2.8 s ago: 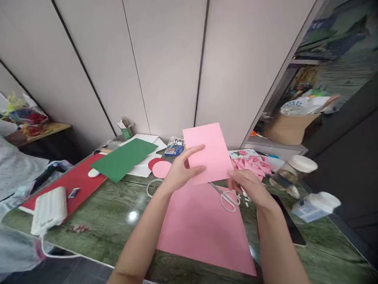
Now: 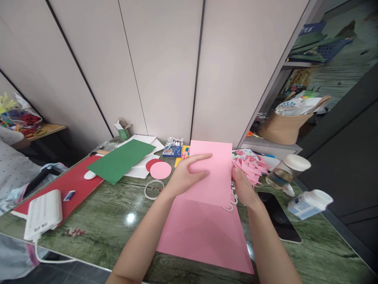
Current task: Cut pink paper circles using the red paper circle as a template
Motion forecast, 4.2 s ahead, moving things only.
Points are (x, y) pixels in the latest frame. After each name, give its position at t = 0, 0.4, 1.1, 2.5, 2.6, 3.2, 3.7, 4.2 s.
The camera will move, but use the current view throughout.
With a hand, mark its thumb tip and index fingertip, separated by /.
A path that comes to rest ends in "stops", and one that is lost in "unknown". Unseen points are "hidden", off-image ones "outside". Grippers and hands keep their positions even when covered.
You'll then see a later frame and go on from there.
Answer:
small pink paper sheet: (210, 173) (209, 167) (203, 160) (196, 155) (195, 155) (189, 153) (179, 147) (141, 140)
left hand: (209, 172)/(211, 156) (208, 169)/(210, 156) (202, 163)/(203, 153) (194, 157)/(193, 147) (193, 157)/(193, 147) (187, 153)/(186, 143) (172, 147)/(155, 130) (136, 143)/(132, 133)
right hand: (230, 166)/(231, 186) (220, 170)/(226, 186) (213, 171)/(223, 190) (207, 175)/(219, 190) (207, 174)/(219, 190) (206, 181)/(210, 195) (218, 179)/(216, 179) (220, 181)/(221, 179)

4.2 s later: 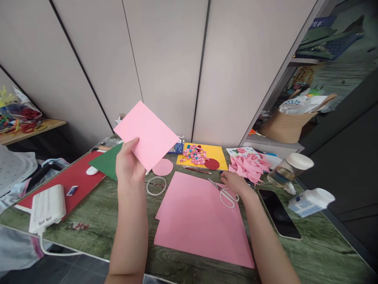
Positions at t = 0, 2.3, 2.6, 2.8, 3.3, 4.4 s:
small pink paper sheet: (145, 136) (154, 137) (167, 138) (186, 147) (214, 162) (220, 165)
large red paper circle: hidden hidden (188, 134) (242, 134) (229, 170) (235, 165)
left hand: (140, 139)/(136, 129) (148, 137)/(148, 131) (161, 136)/(163, 131) (180, 142)/(182, 138) (214, 161)/(216, 153) (223, 168)/(223, 158)

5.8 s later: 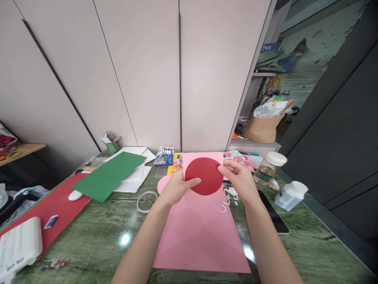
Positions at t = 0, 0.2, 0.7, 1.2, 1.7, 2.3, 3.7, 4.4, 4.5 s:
small pink paper sheet: (203, 175) (204, 176) (195, 168) (193, 166) (197, 169) (198, 170) (204, 169) stops
large red paper circle: (204, 176) (205, 176) (196, 165) (195, 166) (197, 169) (199, 170) (204, 169) stops
left hand: (202, 179)/(206, 172) (203, 179)/(207, 173) (195, 169)/(196, 162) (193, 168)/(194, 161) (196, 171)/(198, 164) (197, 171)/(200, 165) (201, 176)/(201, 167) stops
right hand: (220, 167)/(219, 171) (220, 166)/(222, 173) (213, 167)/(214, 159) (216, 167)/(212, 164) (214, 168)/(213, 163) (216, 169)/(214, 166) (219, 166)/(219, 165) stops

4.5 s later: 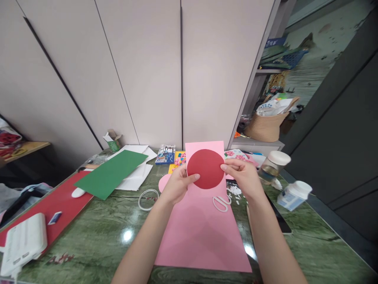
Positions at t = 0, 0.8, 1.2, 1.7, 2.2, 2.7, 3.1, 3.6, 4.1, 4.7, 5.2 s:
small pink paper sheet: (206, 168) (204, 167) (204, 167) (204, 167) (205, 165) (204, 168) (199, 164) (199, 165) (189, 159) (187, 159) (198, 164)
large red paper circle: (206, 169) (204, 168) (204, 168) (205, 168) (205, 166) (205, 169) (201, 166) (201, 166) (188, 159) (187, 159) (200, 167)
white-handled scissors: (220, 201) (220, 201) (220, 201) (220, 201) (220, 201) (220, 201) (220, 201) (220, 201) (220, 201) (220, 193) hidden
left hand: (202, 175)/(203, 166) (200, 173)/(201, 164) (201, 175)/(201, 164) (202, 175)/(201, 165) (202, 173)/(193, 149) (205, 178)/(208, 167) (201, 174)/(201, 162) (200, 174)/(199, 156) (190, 166)/(181, 148) (189, 167)/(182, 148) (197, 176)/(195, 155)
right hand: (221, 165)/(221, 164) (218, 168)/(219, 170) (219, 166)/(219, 171) (219, 166)/(218, 170) (220, 165)/(221, 171) (220, 167)/(220, 171) (214, 171)/(217, 178) (214, 170)/(215, 177) (223, 191)/(225, 190) (218, 195)/(219, 193) (223, 166)/(228, 164)

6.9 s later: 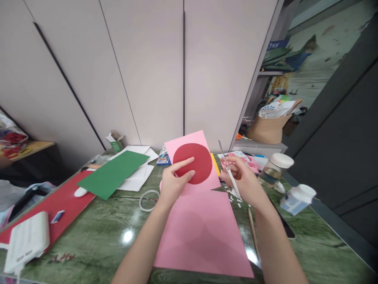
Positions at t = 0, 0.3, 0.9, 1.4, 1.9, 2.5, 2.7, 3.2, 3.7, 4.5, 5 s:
white-handled scissors: (228, 169) (224, 172) (222, 178) (220, 178) (221, 178) (224, 179) (223, 178) (222, 177) (222, 178) (221, 175) (225, 178)
left hand: (194, 171)/(192, 158) (191, 169)/(187, 155) (191, 169)/(186, 155) (191, 169)/(186, 154) (191, 169)/(184, 153) (193, 170)/(188, 155) (193, 171)/(189, 156) (193, 171)/(189, 155) (192, 171)/(188, 153) (193, 174)/(192, 156) (194, 172)/(189, 154)
right hand: (219, 173)/(221, 163) (218, 178)/(217, 174) (216, 182)/(218, 182) (214, 181)/(218, 184) (215, 181)/(217, 183) (215, 180)/(219, 184) (215, 180)/(218, 183) (216, 179)/(217, 182) (215, 179)/(219, 184) (216, 179)/(220, 185) (223, 185)/(220, 186)

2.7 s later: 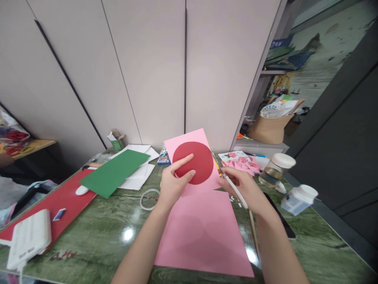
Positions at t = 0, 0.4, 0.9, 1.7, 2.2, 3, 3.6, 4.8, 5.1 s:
small pink paper sheet: (193, 161) (192, 161) (192, 161) (194, 162) (194, 162) (209, 173) (204, 171) (193, 162) (193, 162)
large red paper circle: (193, 163) (193, 163) (193, 163) (195, 165) (195, 164) (208, 177) (204, 173) (194, 163) (194, 164)
white-handled scissors: (226, 177) (225, 176) (225, 177) (226, 175) (228, 177) (241, 163) (241, 159) (232, 178) (232, 179)
left hand: (194, 170)/(190, 155) (194, 170)/(190, 154) (193, 170)/(189, 152) (194, 173)/(193, 155) (195, 172)/(191, 153) (203, 184)/(211, 171) (200, 181)/(206, 165) (194, 172)/(191, 154) (194, 172)/(191, 154)
right hand: (216, 179)/(219, 182) (217, 179)/(218, 182) (216, 179)/(220, 184) (217, 179)/(221, 185) (224, 184)/(221, 185) (224, 169)/(233, 172) (227, 165)/(229, 163) (227, 186)/(223, 188) (226, 186)/(223, 187)

